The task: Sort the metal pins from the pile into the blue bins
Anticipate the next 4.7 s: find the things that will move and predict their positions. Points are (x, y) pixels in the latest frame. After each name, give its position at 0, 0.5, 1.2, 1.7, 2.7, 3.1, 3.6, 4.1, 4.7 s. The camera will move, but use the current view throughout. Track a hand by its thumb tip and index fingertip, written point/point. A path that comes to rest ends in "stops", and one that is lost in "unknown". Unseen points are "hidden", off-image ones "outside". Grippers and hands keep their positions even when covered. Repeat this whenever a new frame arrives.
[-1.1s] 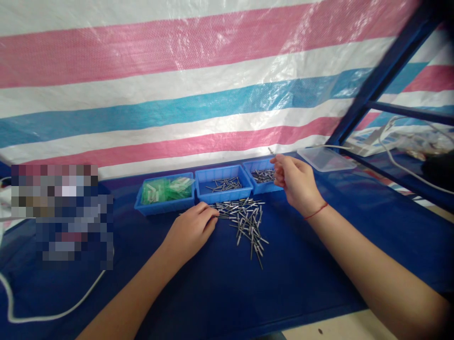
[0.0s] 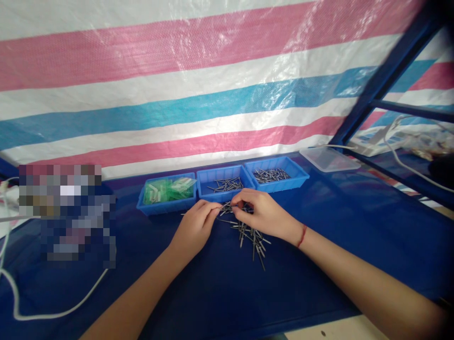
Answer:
pile of metal pins: (247, 227) (247, 227) (247, 227) (247, 227) (224, 230) (219, 236) (220, 241) (219, 241) (222, 243)
metal pin: (226, 205) (228, 209) (233, 190) (256, 181) hidden hidden hidden hidden hidden
left hand: (218, 210)/(224, 209) (228, 218)/(229, 218) (225, 216)/(225, 206) (245, 247)/(241, 217) (216, 241)/(203, 217) (218, 231)/(203, 209) (217, 228)/(212, 224) (215, 223)/(218, 219) (222, 222)/(224, 218)
right hand: (236, 209)/(233, 212) (229, 210)/(231, 215) (241, 195)/(239, 200) (259, 192)/(259, 186) (237, 240)/(235, 212) (231, 257)/(224, 221) (222, 240)/(224, 236) (219, 224)/(219, 226) (224, 221)/(220, 221)

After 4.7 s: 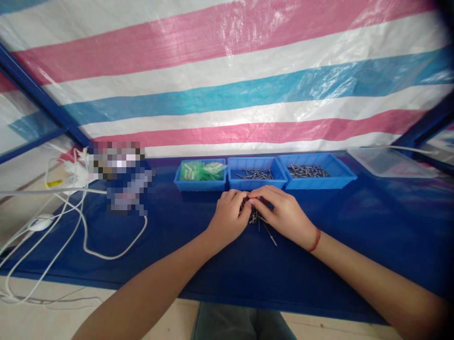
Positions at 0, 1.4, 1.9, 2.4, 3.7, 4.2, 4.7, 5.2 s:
metal pin: (248, 199) (254, 194) (301, 161) hidden hidden hidden hidden hidden
metal pin: hidden hidden hidden hidden (255, 196) (256, 195) (258, 191) (293, 167)
left hand: (250, 203)/(252, 200) (250, 196)/(253, 192) (259, 211)/(259, 196) (260, 218)/(261, 216) (251, 197)/(252, 194) (253, 196)/(255, 194) (249, 196)/(251, 195) (260, 217)/(261, 203)
right hand: (254, 201)/(249, 201) (257, 200)/(255, 198) (305, 161)/(303, 164) (281, 180)/(277, 176) (261, 200)/(258, 204) (259, 203)/(255, 209) (263, 196)/(263, 199) (298, 165)/(298, 164)

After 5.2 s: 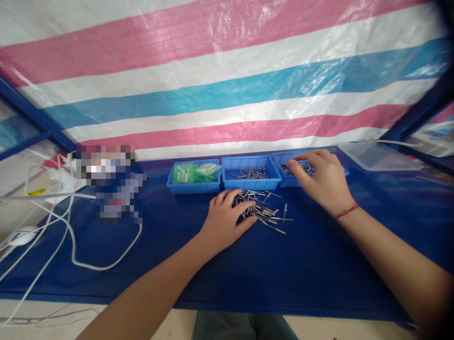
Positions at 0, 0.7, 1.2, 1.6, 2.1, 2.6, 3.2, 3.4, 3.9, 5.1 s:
metal pin: hidden hidden hidden (251, 208) (251, 199) (250, 199) (252, 195) (263, 185) (283, 166) hidden
left hand: (256, 219)/(256, 204) (247, 209)/(251, 200) (246, 213)/(249, 207) (247, 210)/(250, 207) (247, 200)/(248, 200) (247, 199)/(248, 198) (247, 200)/(248, 199) (250, 205)/(251, 198) (255, 219)/(254, 217) (250, 205)/(248, 205)
right hand: (292, 163)/(292, 162) (255, 215)/(252, 216) (254, 212)/(250, 210) (256, 209)/(254, 213) (256, 201)/(255, 204) (252, 206)/(246, 208) (257, 200)/(256, 199) (268, 186)/(269, 189) (289, 168)/(287, 164) (252, 209)/(248, 211)

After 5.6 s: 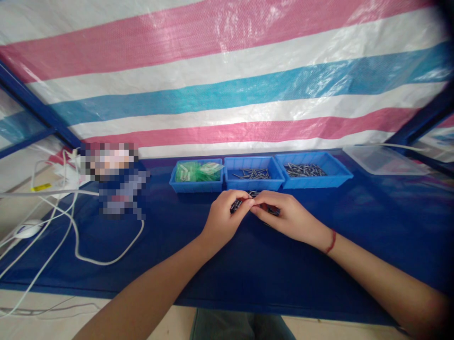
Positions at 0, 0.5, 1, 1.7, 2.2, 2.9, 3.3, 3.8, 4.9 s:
metal pin: hidden hidden hidden hidden hidden (253, 199) (253, 202) (287, 165) hidden
left hand: (250, 203)/(250, 202) (251, 204)/(251, 202) (251, 203)/(252, 201) (251, 213)/(251, 206) (249, 210)/(246, 208) (254, 206)/(251, 205) (256, 207)/(254, 204) (251, 207)/(250, 205) (228, 230)/(235, 221)
right hand: (254, 210)/(250, 212) (254, 209)/(251, 212) (255, 207)/(254, 213) (305, 160)/(310, 149) (258, 206)/(253, 202) (256, 201)/(254, 201) (258, 205)/(255, 207) (296, 167)/(294, 172) (256, 212)/(250, 215)

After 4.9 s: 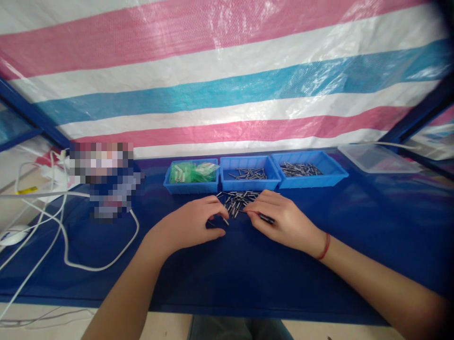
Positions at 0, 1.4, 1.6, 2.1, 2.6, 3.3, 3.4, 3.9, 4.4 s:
metal pin: (225, 221) (246, 210) (245, 209) (246, 204) (288, 158) hidden hidden hidden hidden
left hand: (223, 234)/(230, 224) (252, 215)/(251, 216) (252, 214)/(252, 215) (247, 209)/(244, 208) (239, 207)/(241, 204) (239, 211)/(235, 206) (239, 211)/(236, 206) (238, 202)/(239, 204) (245, 206)/(247, 205)
right hand: (251, 214)/(246, 218) (252, 212)/(250, 215) (251, 211)/(249, 211) (254, 207)/(250, 208) (297, 165)/(296, 167) (247, 220)/(244, 218) (247, 219)/(245, 219) (247, 214)/(245, 210) (252, 207)/(251, 206)

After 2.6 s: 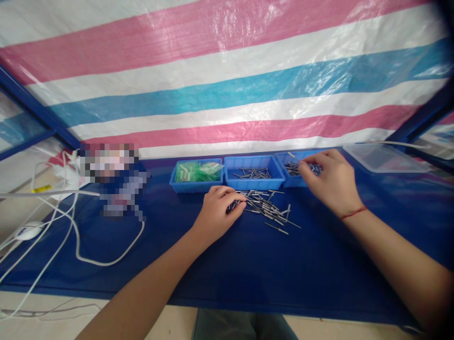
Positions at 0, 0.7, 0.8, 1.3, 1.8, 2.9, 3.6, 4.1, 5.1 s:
metal pin: hidden hidden hidden (247, 205) (253, 202) (299, 166) hidden hidden hidden
metal pin: hidden hidden hidden hidden hidden hidden (247, 207) (249, 205) (253, 198)
right hand: (303, 163)/(301, 166) (252, 217)/(249, 216) (253, 216)/(250, 216) (253, 211)/(251, 207) (258, 204)/(257, 203) (302, 161)/(303, 165) (253, 213)/(250, 212) (255, 206)/(251, 208) (255, 205)/(253, 203)

